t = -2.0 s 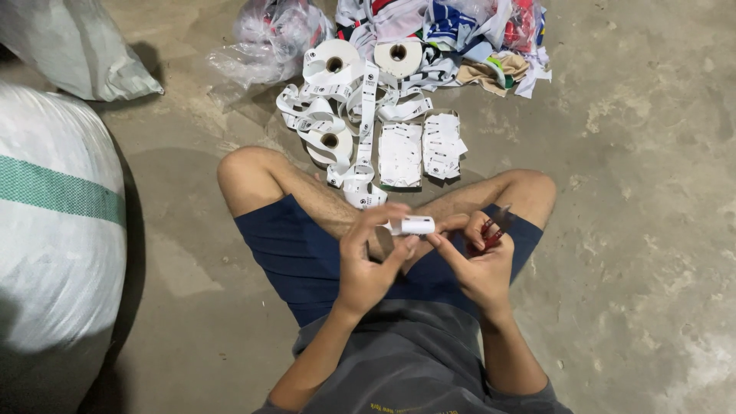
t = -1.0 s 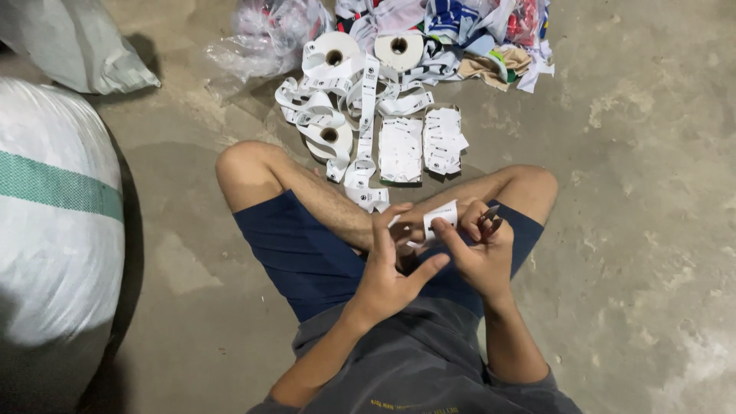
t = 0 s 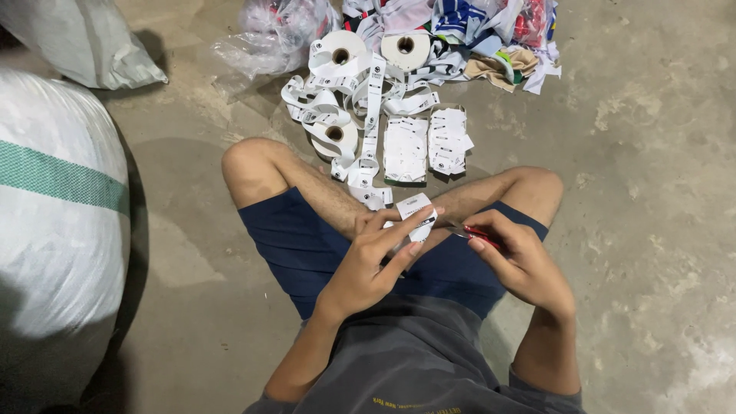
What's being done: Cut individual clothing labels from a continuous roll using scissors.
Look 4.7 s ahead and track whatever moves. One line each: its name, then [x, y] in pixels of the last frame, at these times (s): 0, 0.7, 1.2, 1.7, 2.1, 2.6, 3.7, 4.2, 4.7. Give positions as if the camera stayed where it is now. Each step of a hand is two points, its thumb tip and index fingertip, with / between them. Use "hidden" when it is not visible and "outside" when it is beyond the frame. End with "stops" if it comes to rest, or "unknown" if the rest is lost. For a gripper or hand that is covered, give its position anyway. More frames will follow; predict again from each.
red thread snips: [474, 236] [471, 250] [470, 256] [464, 264] [464, 265] [465, 267] stops
long white printed label strip: [414, 223] [411, 239] [406, 238] stops
left hand: [418, 245]/[431, 208] [425, 254]/[433, 218] [427, 269]/[442, 236] [430, 276]/[446, 249] [432, 279]/[449, 250] [433, 281]/[450, 251] [434, 285]/[453, 258] stops
right hand: [475, 240]/[462, 228] [464, 254]/[457, 244] [463, 260]/[460, 257] [457, 269]/[453, 265] [457, 270]/[453, 264] [458, 272]/[453, 266] [457, 276]/[452, 272] stops

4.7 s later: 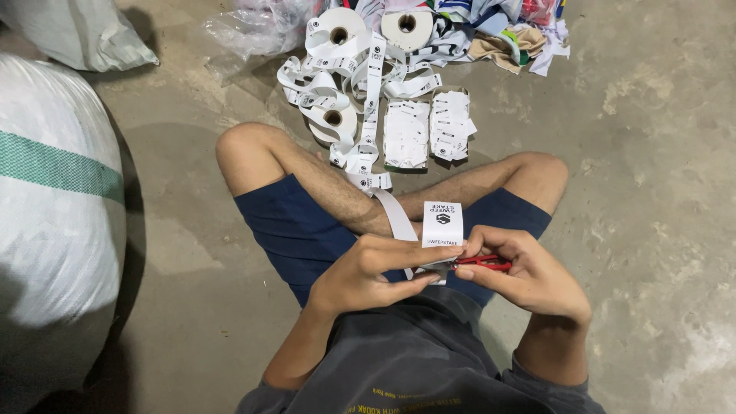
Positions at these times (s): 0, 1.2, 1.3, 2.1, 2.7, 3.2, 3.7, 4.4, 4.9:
red thread snips: [469, 265] [498, 193] [505, 160] [461, 208] [500, 192] [500, 210] [484, 224] [466, 246] [469, 257]
long white printed label strip: [403, 228] [408, 220] [406, 228] [394, 212] [425, 218] [411, 221] [417, 228] [410, 236] [396, 215]
white clothing label: hidden [430, 191] [452, 161] [451, 132] stops
left hand: [434, 276]/[458, 252] [427, 251]/[439, 204] [418, 241]/[420, 186] [399, 212]/[380, 180] [432, 244]/[422, 198] [431, 245]/[435, 196] [427, 248]/[441, 212] [424, 253]/[434, 224] [426, 267]/[443, 240]
right hand: [455, 270]/[458, 268] [430, 204]/[476, 221] [455, 168]/[489, 185] [422, 208]/[446, 223] [431, 191]/[478, 218] [447, 225]/[490, 241] [431, 243]/[481, 255] [479, 247]/[466, 246] [463, 262]/[448, 249]

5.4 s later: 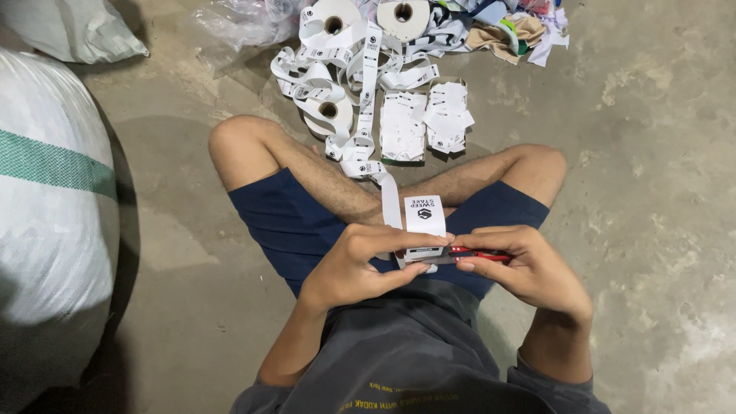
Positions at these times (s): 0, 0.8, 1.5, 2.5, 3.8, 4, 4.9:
red thread snips: [465, 255] [466, 258] [465, 261] [469, 262] [465, 129] [468, 141] [511, 189]
long white printed label strip: [392, 209] [391, 209] [391, 210] [392, 209] [387, 208] [392, 213] [434, 214]
white clothing label: hidden hidden hidden [432, 224] [444, 120] [452, 117] [452, 117]
left hand: [427, 269]/[446, 243] [429, 271]/[448, 248] [428, 276]/[449, 253] [431, 273]/[457, 248] [391, 219]/[384, 200] [396, 217]/[392, 202] [442, 240]/[437, 221]
right hand: [454, 263]/[438, 245] [457, 264]/[440, 250] [454, 267]/[436, 252] [447, 266]/[430, 260] [448, 135]/[458, 139] [459, 143]/[463, 153] [447, 187]/[494, 217]

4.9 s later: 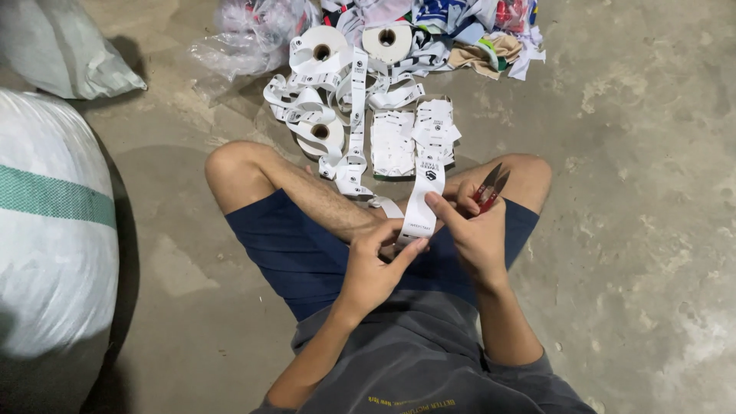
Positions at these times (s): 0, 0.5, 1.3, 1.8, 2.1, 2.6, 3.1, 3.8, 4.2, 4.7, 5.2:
red thread snips: [490, 191] [480, 220] [483, 231] [491, 236] [491, 239] [490, 241] [488, 241] [441, 233] [438, 230] [443, 227] [436, 230]
long white printed label strip: [419, 219] [394, 218] [392, 224] [390, 224] [394, 227] [394, 228] [379, 212] [379, 224] stops
left hand: [428, 243]/[423, 225] [396, 228]/[372, 191] [403, 232]/[400, 223] [408, 231]/[407, 223] [406, 228]/[406, 220] [405, 229]/[408, 222] [407, 227]/[411, 222] [378, 218]/[382, 216] [383, 222]/[385, 217] [380, 218]/[382, 213] [389, 221]/[389, 217]
right hand: [430, 192]/[476, 218] [419, 209]/[446, 215] [412, 225]/[461, 251] [419, 228]/[466, 254] [420, 231]/[464, 258] [422, 230]/[463, 261] [420, 230]/[464, 261] [441, 235]/[438, 222] [435, 237]/[441, 214] [440, 233]/[447, 210] [435, 236]/[441, 214]

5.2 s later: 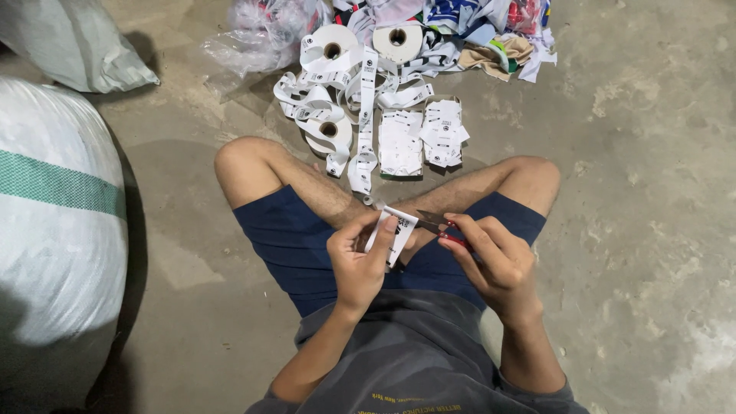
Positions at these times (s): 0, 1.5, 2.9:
red thread snips: [444, 230] [490, 218] [416, 126]
long white printed label strip: [389, 227] [384, 215] [356, 199]
white clothing label: hidden [414, 240] [398, 136]
left hand: [397, 219]/[396, 215] [412, 225]/[413, 221] [346, 206]/[348, 198]
right hand: [443, 235]/[449, 213] [477, 223]/[474, 205] [406, 133]/[412, 140]

